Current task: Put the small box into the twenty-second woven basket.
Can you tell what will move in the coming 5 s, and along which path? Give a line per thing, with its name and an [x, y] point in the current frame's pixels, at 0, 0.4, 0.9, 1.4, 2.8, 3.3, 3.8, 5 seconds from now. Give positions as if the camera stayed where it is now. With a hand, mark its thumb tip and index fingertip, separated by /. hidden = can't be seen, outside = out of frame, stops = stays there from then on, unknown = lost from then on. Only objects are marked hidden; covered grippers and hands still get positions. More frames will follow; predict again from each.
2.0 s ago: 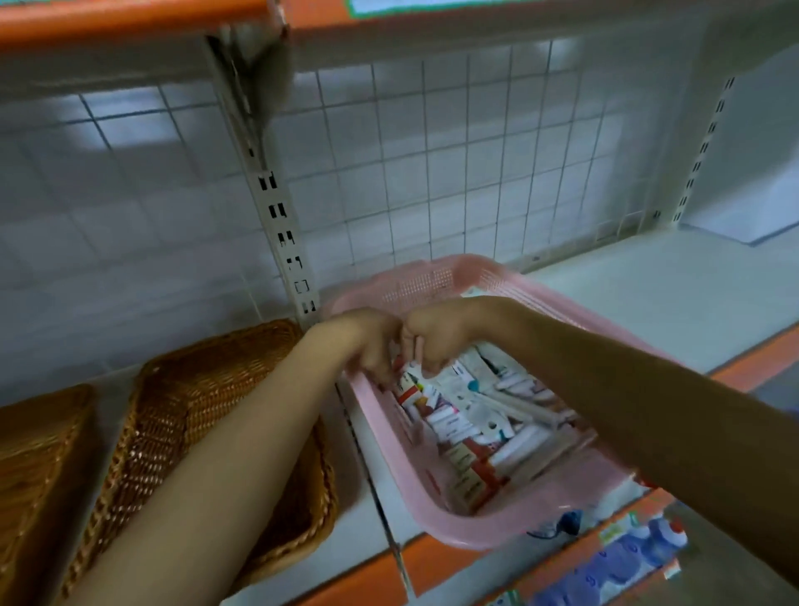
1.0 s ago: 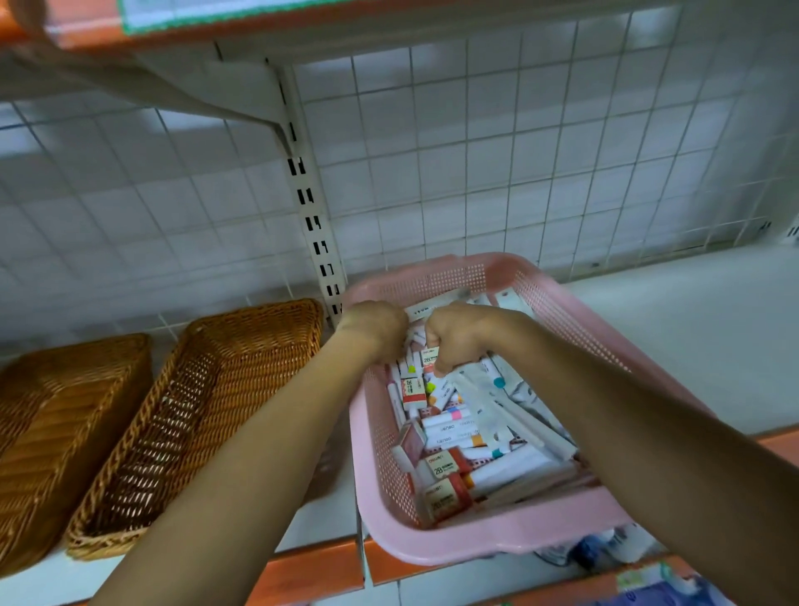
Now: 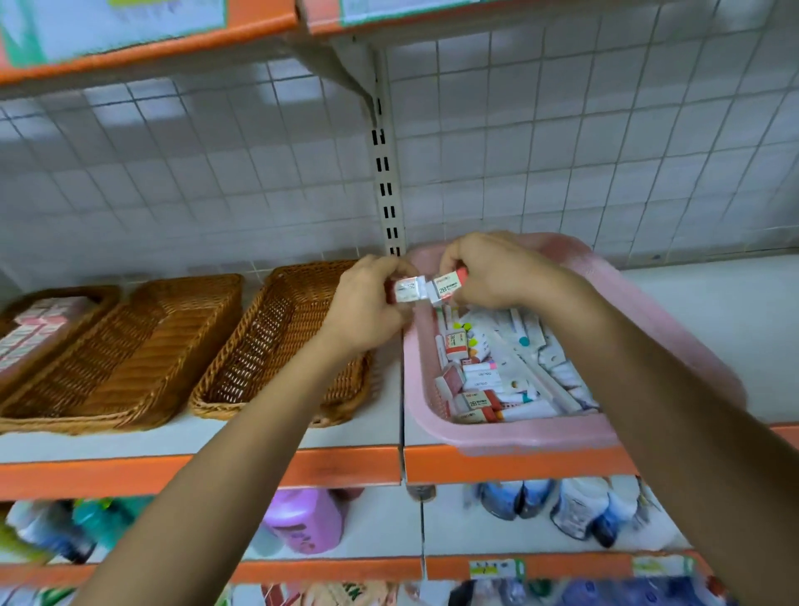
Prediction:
small red and white box: [409, 290] [265, 327] outside outside outside outside [1, 318] [30, 325]
small red and white box: [448, 284] [308, 313] [53, 387] outside [50, 323] [44, 323] [32, 321] [57, 323]
left hand: [411, 304]/[414, 278] [277, 341]/[287, 304] [13, 425]/[30, 388] outside outside outside [3, 323]/[16, 304] [29, 333]/[36, 301]
right hand: [453, 300]/[437, 290] [305, 332]/[294, 313] [55, 393]/[44, 382] outside [43, 323]/[57, 304] [37, 324]/[53, 302] [18, 321]/[35, 298] [49, 331]/[69, 303]

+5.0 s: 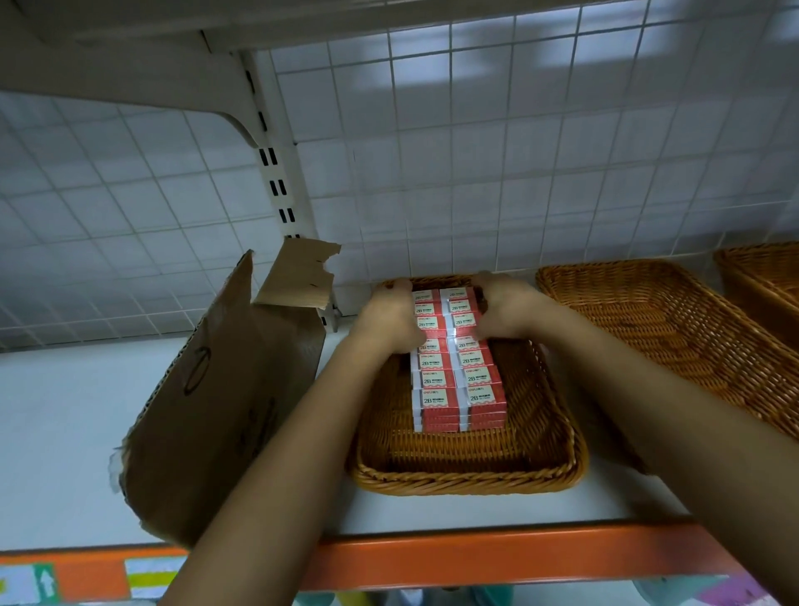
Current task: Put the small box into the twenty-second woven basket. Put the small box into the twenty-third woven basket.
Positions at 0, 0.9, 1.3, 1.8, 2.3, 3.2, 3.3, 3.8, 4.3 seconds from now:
left hand: [427, 335]/[410, 294] [430, 340]/[421, 301] [417, 309]/[415, 310] [430, 318]/[420, 313] [428, 339]/[423, 312] [427, 342]/[427, 314] [428, 342]/[426, 313] [496, 289]/[491, 262] outside
right hand: [468, 330]/[467, 296] [461, 338]/[456, 297] [456, 301]/[464, 308] [463, 324]/[458, 314] [467, 327]/[460, 303] [465, 323]/[460, 306] [466, 322]/[460, 307] [499, 294]/[493, 270] outside

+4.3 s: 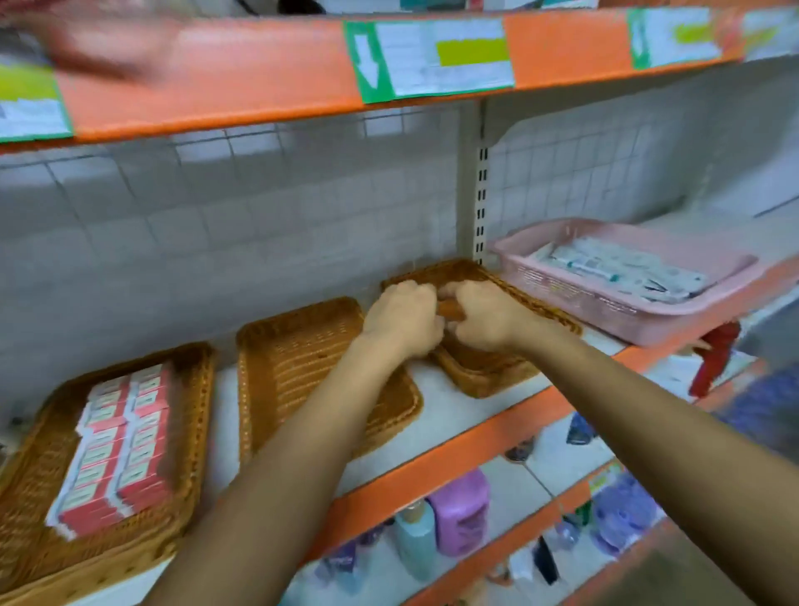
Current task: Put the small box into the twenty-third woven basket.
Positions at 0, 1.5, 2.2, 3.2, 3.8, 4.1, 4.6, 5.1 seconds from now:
small red and white box: hidden hidden [648, 254] [480, 339] [287, 419] [192, 416] [96, 424] [82, 433]
small red and white box: hidden [625, 319] [625, 297] [503, 316] [325, 382] [240, 381] [164, 390] [150, 411]
left hand: [440, 314]/[430, 291] [623, 323]/[611, 318] [622, 250]/[616, 254] [463, 359]/[456, 317] [298, 431]/[287, 404] [207, 427]/[192, 404] [107, 437]/[103, 398] [96, 435]/[97, 405]
right hand: [444, 318]/[433, 295] [650, 326]/[607, 317] [634, 279]/[622, 291] [499, 341]/[489, 316] [327, 399]/[299, 377] [247, 398]/[213, 385] [163, 403]/[151, 380] [152, 414]/[159, 393]

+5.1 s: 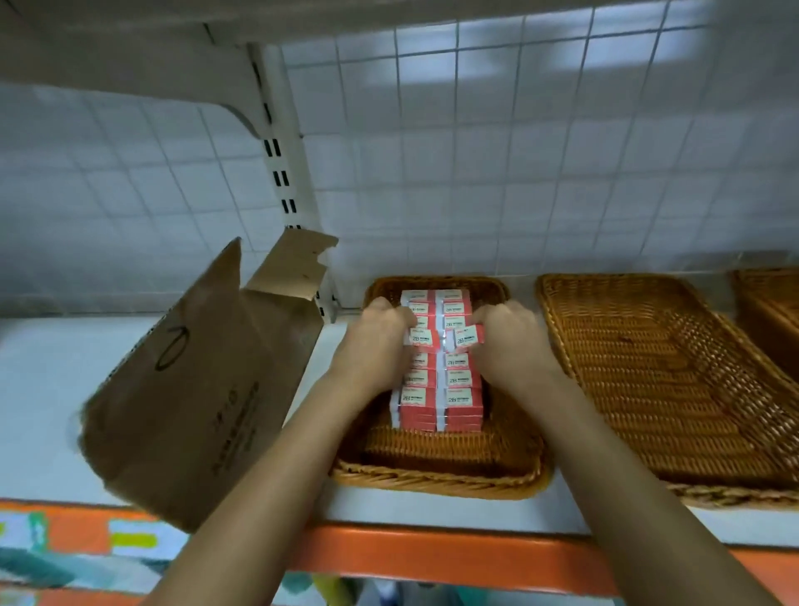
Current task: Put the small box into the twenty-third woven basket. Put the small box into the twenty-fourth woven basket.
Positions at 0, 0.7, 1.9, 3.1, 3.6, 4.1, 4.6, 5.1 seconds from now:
left hand: [417, 340]/[416, 311] [417, 333]/[405, 313] [418, 334]/[403, 306] [728, 361]/[705, 327] outside outside outside outside
right hand: [462, 339]/[466, 319] [457, 336]/[464, 316] [456, 336]/[466, 312] [733, 374]/[735, 331] outside outside outside outside

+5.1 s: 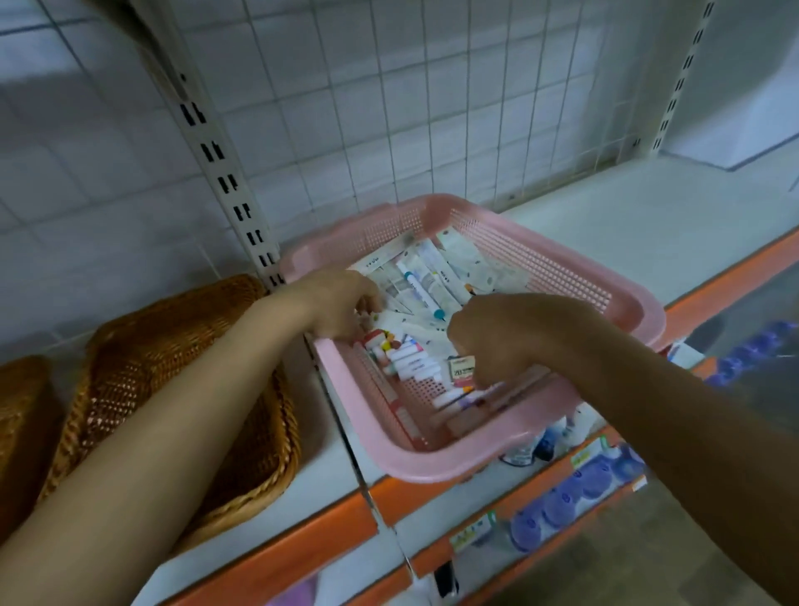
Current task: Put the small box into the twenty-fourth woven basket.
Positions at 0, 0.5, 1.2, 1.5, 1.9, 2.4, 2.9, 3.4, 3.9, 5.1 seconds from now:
small red and white box: hidden [389, 325] [307, 385] outside outside outside outside outside outside outside
small red and white box: [462, 367] [458, 336] [369, 331] [134, 470] outside outside outside outside outside outside
left hand: [365, 331]/[381, 309] [390, 341]/[379, 283] [345, 374]/[325, 345] [134, 503]/[111, 487] outside outside outside outside outside outside
right hand: [475, 373]/[470, 358] [465, 343]/[468, 327] [380, 333]/[355, 308] [162, 461]/[143, 418] outside outside outside outside outside outside

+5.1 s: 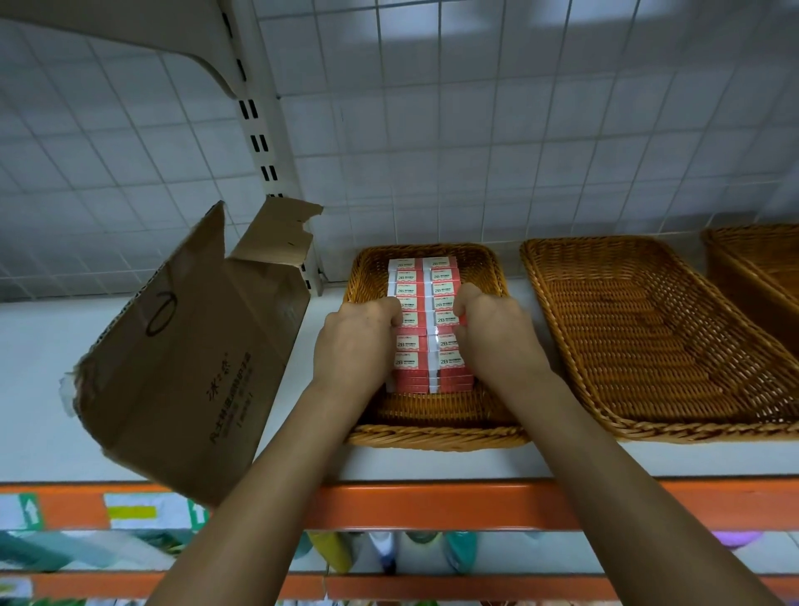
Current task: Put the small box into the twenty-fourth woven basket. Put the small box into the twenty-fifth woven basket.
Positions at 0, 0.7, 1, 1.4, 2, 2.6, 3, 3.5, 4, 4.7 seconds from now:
small red and white box: [409, 320] [478, 331] [516, 336] hidden hidden hidden hidden hidden hidden hidden
small red and white box: [446, 319] [510, 330] [546, 337] hidden hidden hidden hidden hidden hidden hidden
left hand: [396, 314]/[398, 307] [500, 309]/[501, 281] outside outside outside outside outside outside outside outside
right hand: [456, 316]/[455, 299] [523, 312]/[521, 279] outside outside outside outside outside outside outside outside

